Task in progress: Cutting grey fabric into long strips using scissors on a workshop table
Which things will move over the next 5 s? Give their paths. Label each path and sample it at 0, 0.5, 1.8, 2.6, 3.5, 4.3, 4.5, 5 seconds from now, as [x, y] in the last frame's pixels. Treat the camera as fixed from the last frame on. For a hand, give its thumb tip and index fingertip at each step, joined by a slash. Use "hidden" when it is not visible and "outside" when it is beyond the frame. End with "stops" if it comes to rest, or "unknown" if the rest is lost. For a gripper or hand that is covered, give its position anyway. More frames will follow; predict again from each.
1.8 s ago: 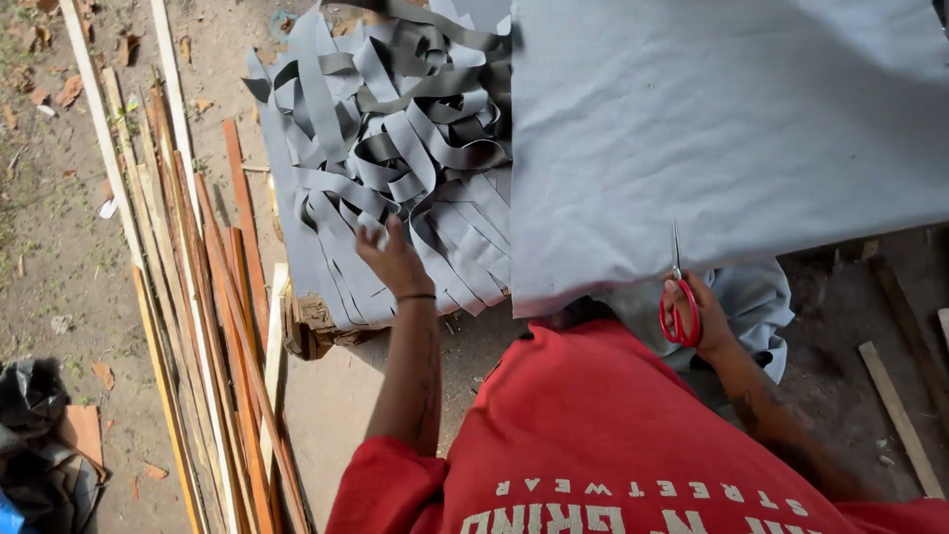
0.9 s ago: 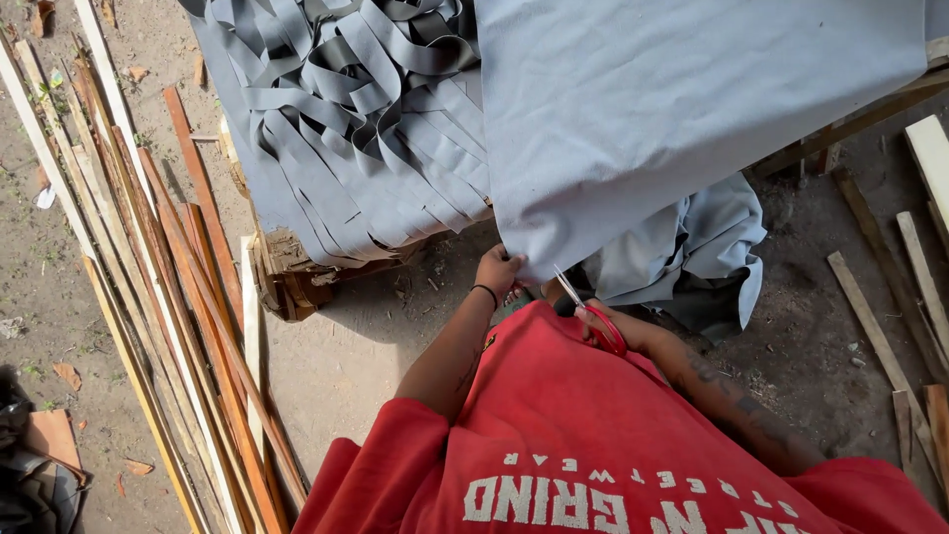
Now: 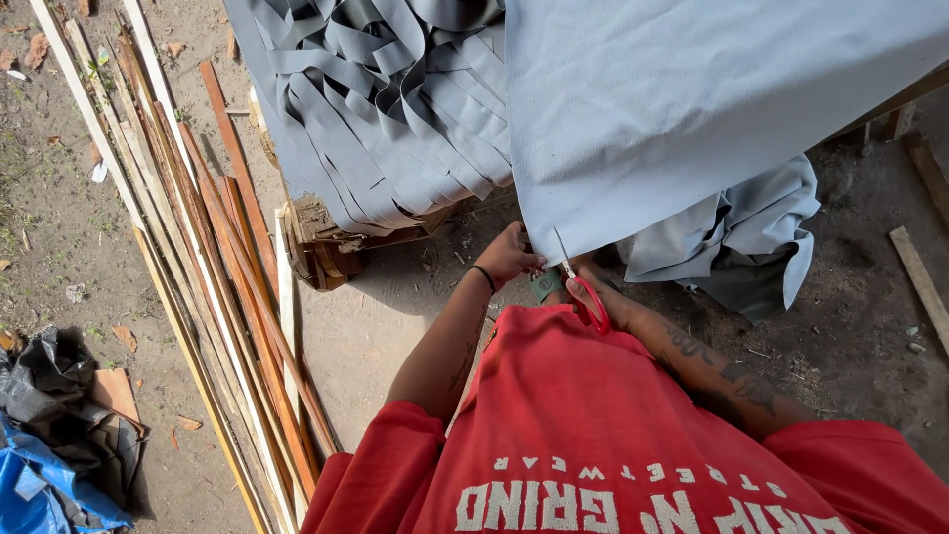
red-handled scissors: [581, 291] [577, 289] [556, 245] [544, 198] [534, 151] [531, 102] [533, 87] [529, 49]
large grey fabric sheet: [697, 74] [698, 65] [693, 46] [692, 5] outside outside outside outside
grey fabric strip: hidden hidden [534, 244] [522, 227] [515, 218] [507, 197] [506, 194] [500, 166]
left hand: [547, 261]/[538, 234] [555, 263]/[547, 247] [540, 285]/[536, 263] [528, 287]/[528, 268] [514, 301]/[518, 284] [503, 307]/[507, 290] [497, 307]/[505, 290] [487, 297]/[490, 287]
right hand: [560, 274]/[560, 281] [562, 281]/[563, 288] [545, 229]/[550, 220] [533, 173]/[535, 178] [522, 124]/[525, 136] [514, 73]/[521, 95] [516, 50]/[521, 72] [515, 17]/[521, 36]

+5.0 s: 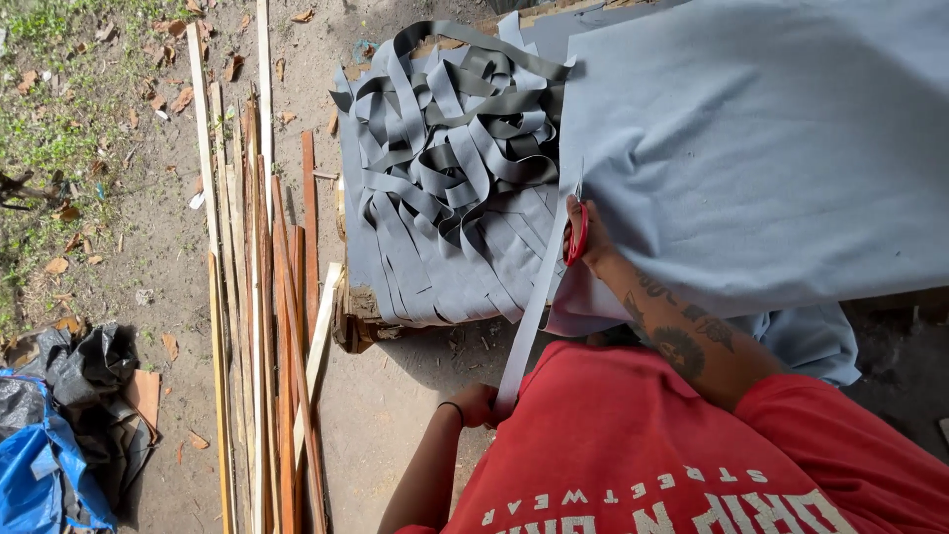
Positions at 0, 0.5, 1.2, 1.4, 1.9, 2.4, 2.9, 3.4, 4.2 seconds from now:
red-handled scissors: [577, 223] [586, 190] [587, 129] [585, 118] [591, 72] [599, 28] [629, 1] [760, 197] [622, 452]
large grey fabric sheet: [756, 156] [763, 142] [767, 141] [762, 139] [759, 132] [762, 127] [770, 142] [770, 142] [753, 182]
grey fabric strip: [535, 304] [543, 279] [537, 251] [536, 247] [543, 213] [546, 200] [558, 201] [456, 96] hidden
left hand: [501, 425]/[505, 413] [505, 423]/[506, 416] [487, 416]/[483, 405] [487, 413]/[483, 403] [492, 410]/[486, 399] [494, 417]/[497, 408] [502, 379]/[497, 367] [381, 153]/[360, 160] [565, 351]/[546, 329]
right hand: [568, 200]/[572, 209] [578, 158]/[574, 176] [578, 102]/[579, 129] [578, 86]/[576, 112] [587, 35]/[582, 65] outside/[592, 17] outside [752, 170]/[741, 182] [598, 447]/[601, 449]

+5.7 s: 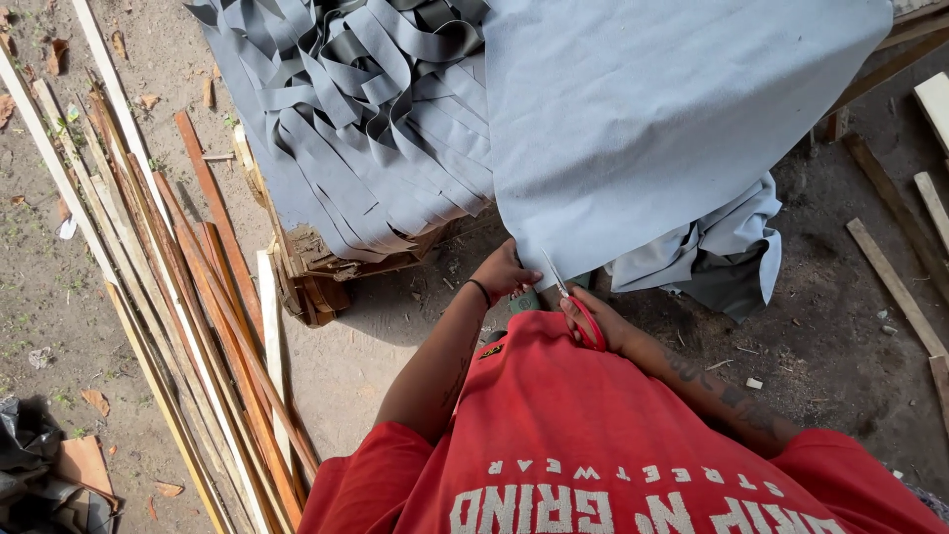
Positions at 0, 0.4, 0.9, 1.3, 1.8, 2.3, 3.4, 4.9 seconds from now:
red-handled scissors: [577, 310] [565, 300] [550, 284] [549, 277] [548, 264] [546, 214] [520, 52] outside
large grey fabric sheet: [660, 96] [660, 96] [655, 90] [661, 83] [656, 82] [675, 56] [674, 13] outside
grey fabric strip: hidden hidden [526, 266] [520, 228] [519, 220] [521, 206] [506, 147] [502, 99]
left hand: [545, 278]/[528, 251] [541, 282]/[528, 254] [532, 289]/[523, 255] [527, 230]/[524, 237] [525, 238]/[529, 239] [524, 245]/[528, 254] [515, 246]/[508, 256] [531, 270]/[525, 276]
right hand: [559, 298]/[556, 306] [552, 285]/[546, 294] [536, 265]/[533, 261] [537, 260]/[531, 253] [534, 248]/[523, 230] [538, 184]/[532, 182] [509, 11]/[510, 34] outside

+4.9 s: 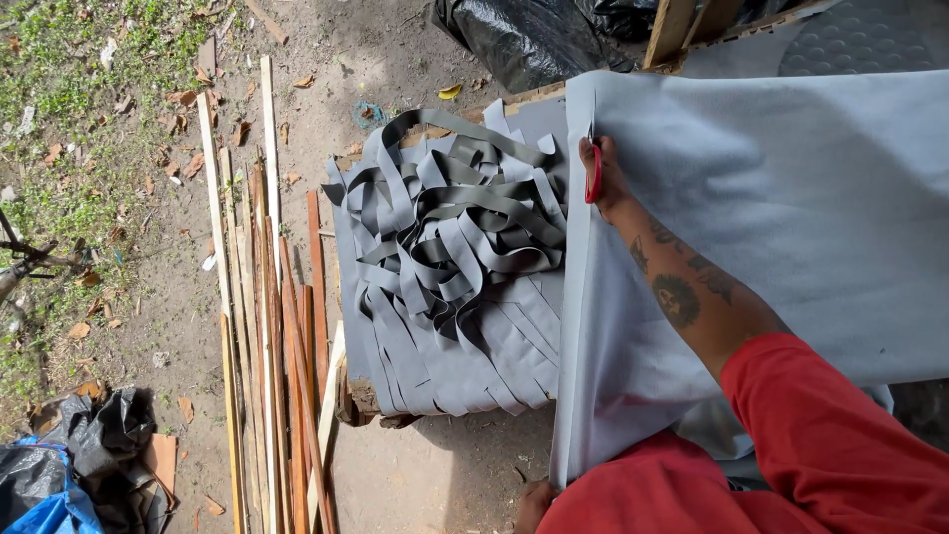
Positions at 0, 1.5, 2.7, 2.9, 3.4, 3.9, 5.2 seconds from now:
red-handled scissors: [593, 160] [904, 365] [797, 429] [822, 415] outside outside outside
large grey fabric sheet: [764, 230] [746, 253] [843, 225] [807, 249] [808, 296] [823, 310] [844, 286]
grey fabric strip: [572, 304] [474, 214] hidden hidden hidden hidden hidden
left hand: [563, 494]/[555, 497] [453, 270]/[444, 283] [897, 371]/[925, 328] [738, 350]/[788, 308] [592, 396]/[586, 391] [571, 350]/[569, 353] [652, 349]/[659, 366]
right hand: [586, 136]/[587, 149] [883, 360]/[914, 356] [840, 393]/[809, 413] [834, 399]/[834, 408] outside outside outside

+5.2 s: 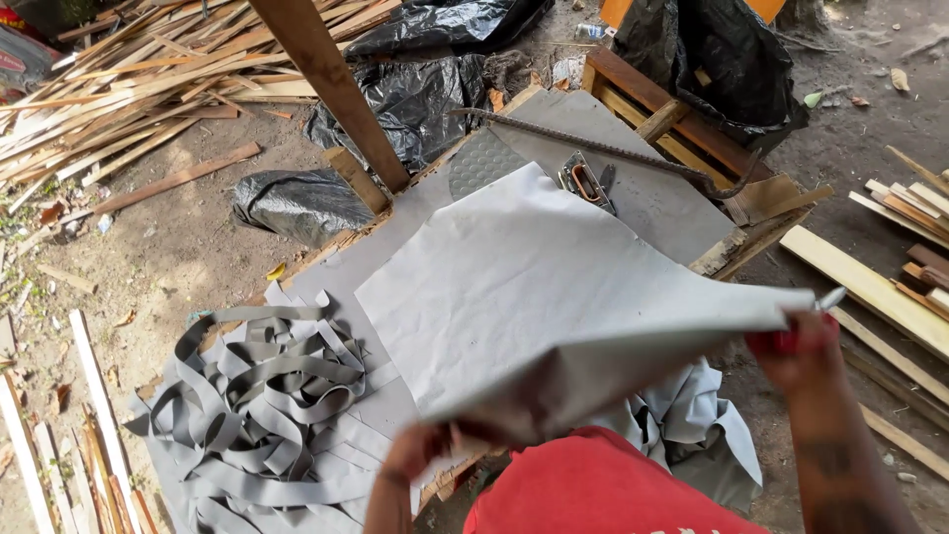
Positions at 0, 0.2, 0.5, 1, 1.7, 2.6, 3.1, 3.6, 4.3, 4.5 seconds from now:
red-handled scissors: [789, 326] [768, 118] [774, 185] [783, 289] [787, 302] [545, 476] [466, 471] [466, 474] [471, 419] [468, 382]
large grey fabric sheet: [556, 304] [551, 231] [458, 67] [587, 196] [593, 215] [575, 261] [564, 277] [560, 268] [573, 262] [570, 262]
left hand: [442, 419]/[453, 430] [386, 232]/[389, 228] [164, 87]/[197, 92] [467, 311]/[458, 299] [469, 326]/[452, 330] [462, 407]/[461, 407] [458, 415]/[458, 410] [465, 401]/[468, 399] [471, 431]/[472, 435] [466, 438]/[469, 448]
right hand: [765, 318]/[774, 306] [796, 120]/[774, 133] [771, 146]/[764, 155] [736, 274]/[754, 258] [759, 293]/[787, 291] [539, 468]/[540, 444] [449, 445]/[451, 463] [451, 452]/[461, 448] [457, 399]/[469, 396] [454, 363]/[466, 362]

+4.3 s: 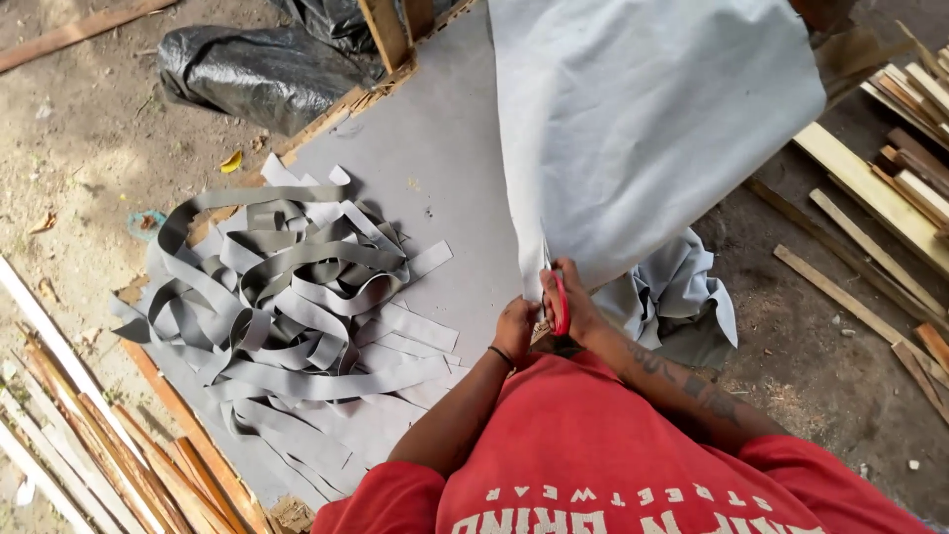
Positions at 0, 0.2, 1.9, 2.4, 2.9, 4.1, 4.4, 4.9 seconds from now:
red-handled scissors: [555, 291] [550, 252] [479, 19] outside outside [641, 406] [641, 436] [629, 446]
large grey fabric sheet: [645, 119] [641, 117] hidden hidden [637, 71] [620, 178] [613, 194] [611, 207]
grey fabric strip: [531, 274] [526, 272] hidden hidden hidden [379, 264] stops
right hand: [543, 269]/[545, 268] [538, 230]/[541, 232] outside/[474, 7] outside outside [630, 406]/[626, 388] [632, 441]/[623, 425] [618, 443]/[610, 436]

